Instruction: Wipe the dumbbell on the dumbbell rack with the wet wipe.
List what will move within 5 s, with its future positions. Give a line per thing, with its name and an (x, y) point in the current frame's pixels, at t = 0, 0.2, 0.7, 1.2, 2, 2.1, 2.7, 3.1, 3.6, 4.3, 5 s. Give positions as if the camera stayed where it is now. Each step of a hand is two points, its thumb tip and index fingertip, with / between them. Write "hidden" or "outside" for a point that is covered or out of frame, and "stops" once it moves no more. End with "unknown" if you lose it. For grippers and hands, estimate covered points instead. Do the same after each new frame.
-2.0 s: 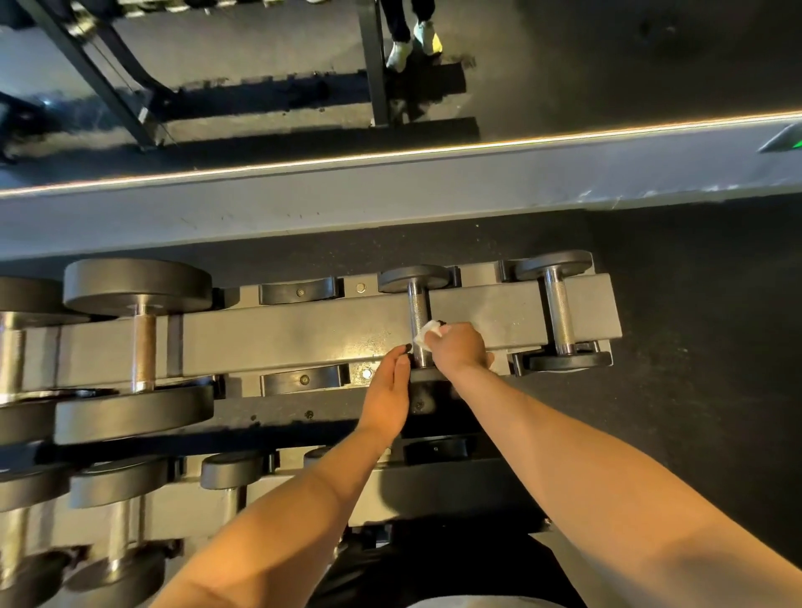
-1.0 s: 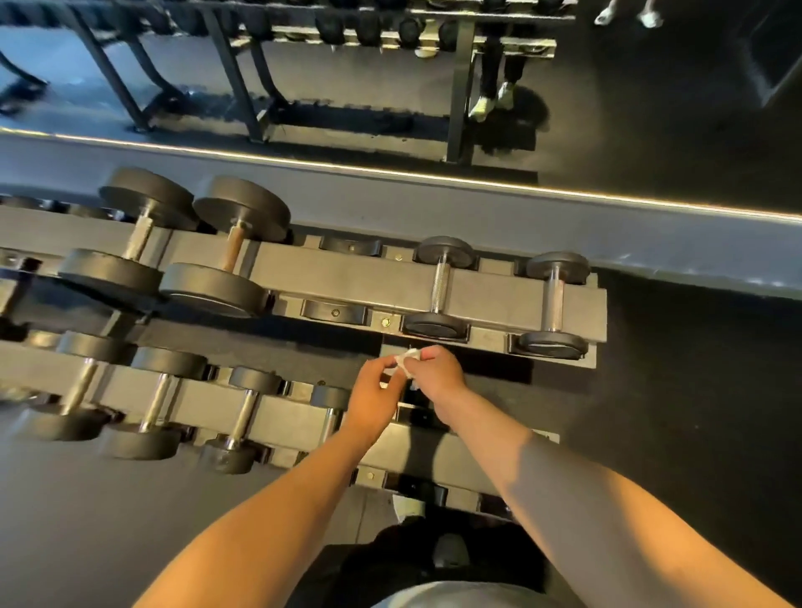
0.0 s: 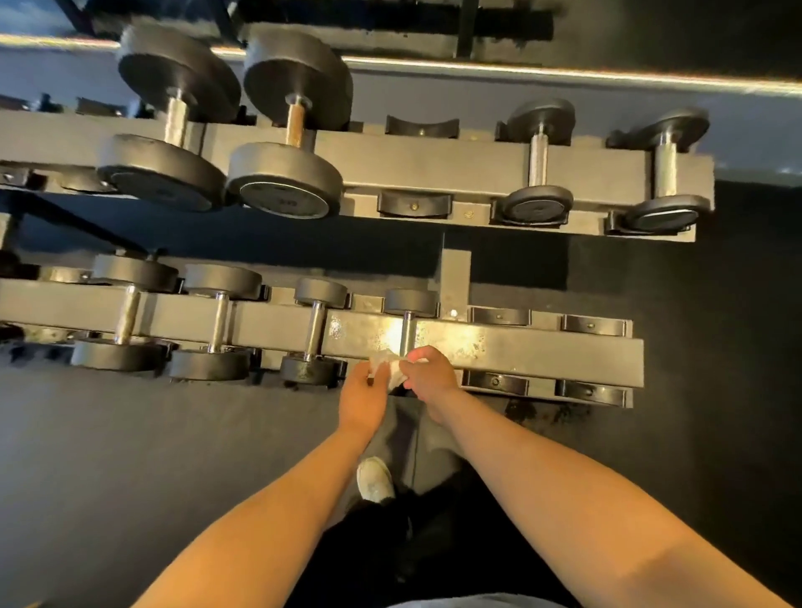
white wet wipe: (390, 367) (387, 374) (388, 348) (405, 321) (404, 320) (406, 325) (399, 334) (396, 354) (401, 358) (409, 364) (413, 358)
left hand: (384, 365)/(387, 375) (390, 383)/(389, 366) (379, 353)/(382, 341) (407, 319)/(404, 319) (404, 320)/(405, 322) (404, 328)/(404, 332) (396, 338)/(400, 326) (393, 360)/(396, 367) (394, 359)/(398, 362) (405, 365)/(404, 382) (403, 352)/(408, 355)
right hand: (400, 363)/(403, 360) (401, 372)/(395, 366) (420, 359)/(414, 354) (412, 337)/(411, 335) (417, 338)/(410, 338) (418, 340)/(411, 341) (423, 345)/(413, 346) (421, 360)/(412, 343) (421, 369)/(411, 357) (421, 362)/(413, 357) (423, 354)/(418, 349)

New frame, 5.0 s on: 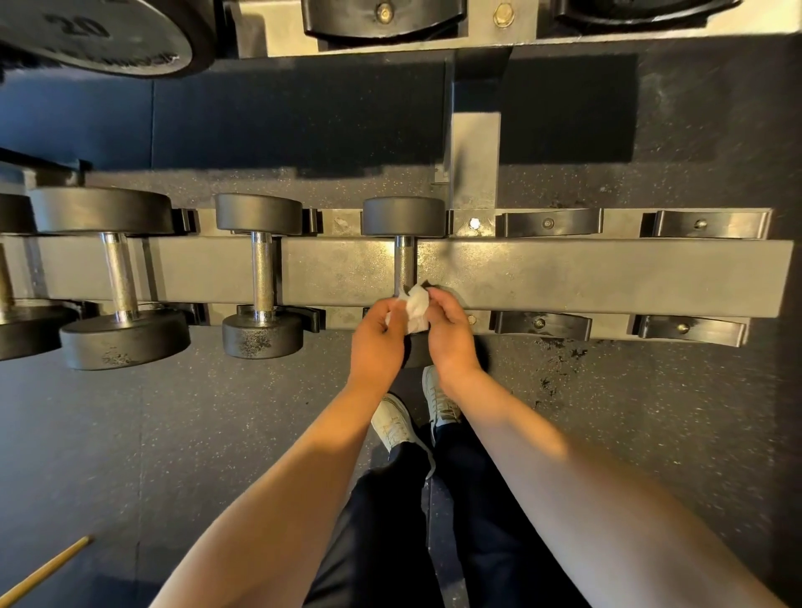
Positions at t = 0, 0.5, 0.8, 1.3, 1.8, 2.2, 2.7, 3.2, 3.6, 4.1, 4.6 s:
white wet wipe: (415, 308) (398, 296) (395, 298) (385, 300) (384, 291) (381, 284) (386, 283) (394, 286) (391, 281) (395, 271) (394, 250)
left hand: (397, 304)/(406, 305) (376, 289)/(394, 293) (393, 286)/(395, 292) (367, 295)/(348, 273) (364, 316)/(371, 280) (364, 290)/(371, 308) (373, 285)/(364, 274) (372, 286)/(379, 275) (367, 277)/(374, 272) (386, 278)/(385, 276) (382, 275)/(390, 262)
right hand: (430, 302)/(421, 291) (414, 289)/(407, 281) (415, 290)/(409, 278) (408, 281)/(411, 269) (397, 302)/(399, 270) (404, 301)/(386, 280) (411, 293)/(418, 270) (400, 290)/(404, 282) (398, 285)/(415, 241) (396, 267)/(397, 266) (396, 258)/(394, 245)

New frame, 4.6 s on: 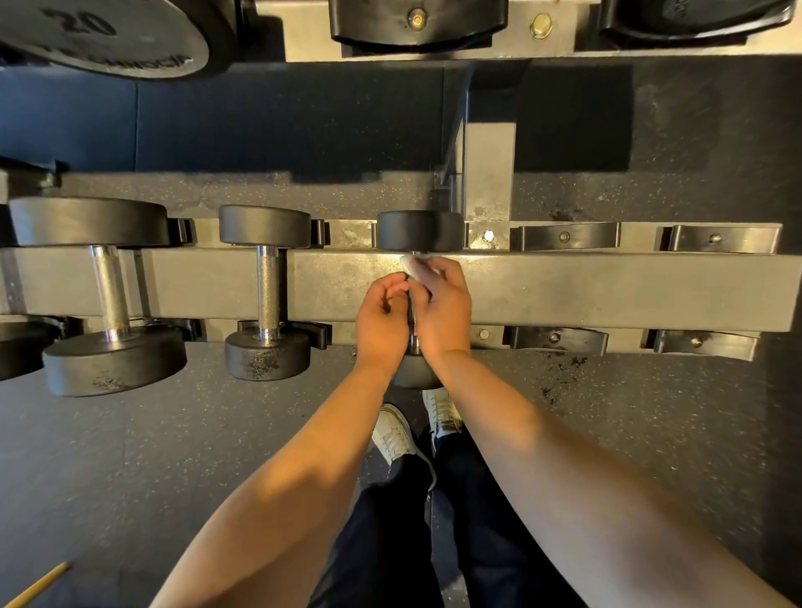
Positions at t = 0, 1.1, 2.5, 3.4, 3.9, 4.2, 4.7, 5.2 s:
white wet wipe: (412, 265) (411, 304) (429, 273) (427, 318) (422, 331) (407, 304) (390, 262) (413, 270)
left hand: (399, 291)/(407, 277) (390, 333)/(404, 312) (390, 325)/(401, 286) (387, 321)/(399, 287) (403, 321)/(411, 292) (408, 306)/(413, 296) (391, 268)/(390, 254) (415, 287)/(433, 274)
right hand: (414, 274)/(412, 260) (424, 319)/(406, 302) (426, 280)/(422, 271) (425, 334)/(418, 319) (431, 327)/(419, 326) (421, 302)/(411, 283) (420, 303)/(433, 272) (431, 297)/(438, 272)

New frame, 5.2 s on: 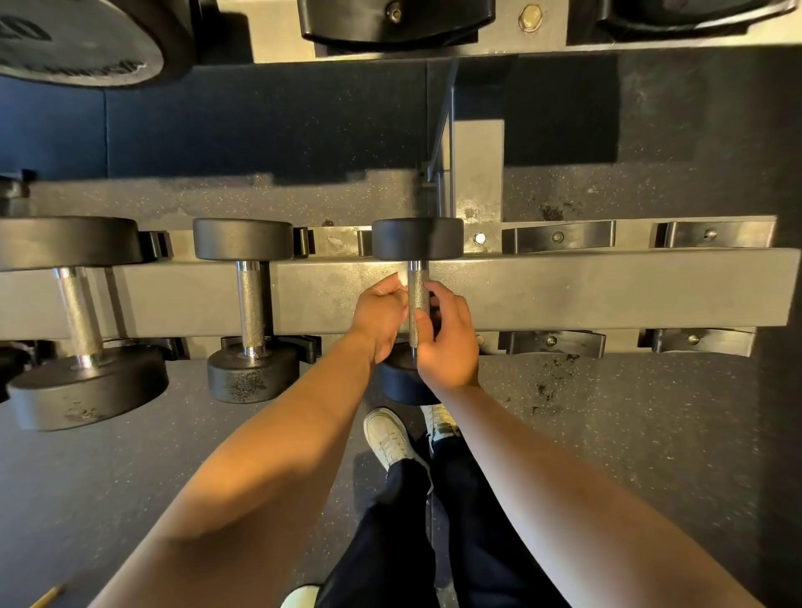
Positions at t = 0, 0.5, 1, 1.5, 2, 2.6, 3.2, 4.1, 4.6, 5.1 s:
white wet wipe: (402, 280) (401, 306) (400, 333) (399, 322) (382, 290) (402, 338) (439, 277) (430, 292) (412, 322) (392, 355)
left hand: (405, 297)/(424, 283) (397, 335)/(417, 335) (383, 351)/(400, 352) (385, 339)/(411, 328) (370, 306)/(380, 287) (386, 347)/(403, 340) (413, 312)/(399, 282) (386, 332)/(395, 301) (384, 353)/(388, 331) (386, 365)/(384, 341)
right hand: (423, 308)/(428, 282) (443, 312)/(433, 292) (432, 323)/(420, 309) (434, 331)/(420, 312) (435, 339)/(428, 316) (425, 337)/(427, 319) (433, 277)/(426, 263) (442, 303)/(425, 283) (431, 347)/(422, 344) (403, 360)/(393, 356)

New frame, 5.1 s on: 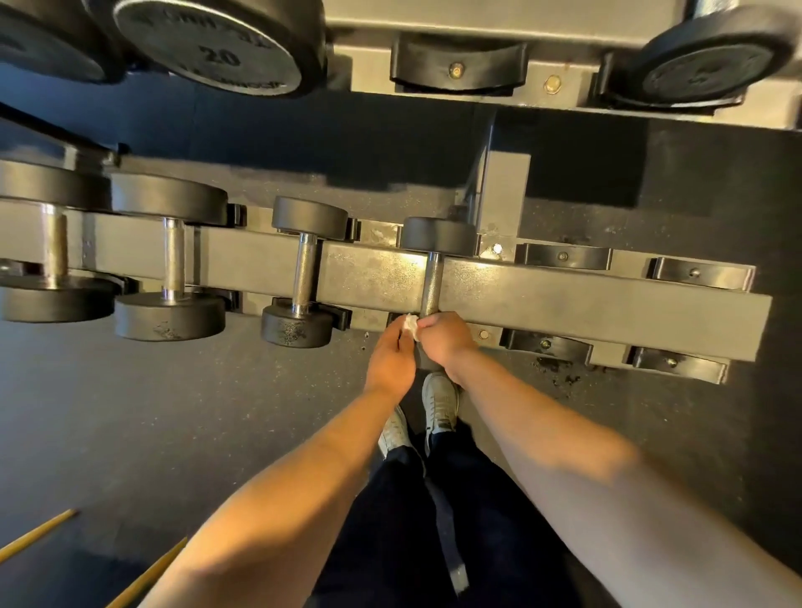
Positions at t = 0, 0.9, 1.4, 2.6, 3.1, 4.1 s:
white wet wipe: (411, 326) (286, 140) outside outside outside outside
left hand: (405, 332)/(406, 315) (277, 163)/(272, 138) outside outside outside outside
right hand: (419, 330)/(411, 327) (286, 155)/(279, 153) outside outside outside outside

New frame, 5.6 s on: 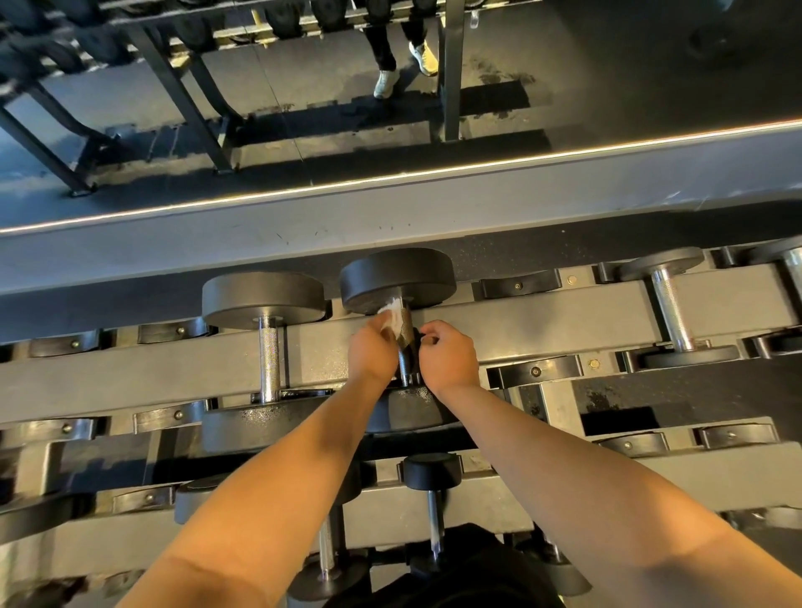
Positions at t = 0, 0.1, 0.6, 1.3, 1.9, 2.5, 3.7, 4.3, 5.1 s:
white wet wipe: (393, 316) (394, 316) (396, 377) hidden hidden (415, 314) (405, 317) (414, 313) (416, 308)
left hand: (383, 329)/(389, 313) (383, 321)/(386, 302) (390, 370)/(400, 375) (414, 375)/(398, 373) (413, 363)/(402, 362) (390, 348)/(390, 319) (389, 345)/(392, 323) stops
right hand: (431, 335)/(420, 326) (430, 335)/(419, 327) (430, 335)/(418, 329) (430, 336)/(420, 328) (426, 338)/(415, 334) (423, 316)/(409, 305) (412, 323)/(401, 318) (415, 315)/(404, 312) (411, 327)/(411, 309)

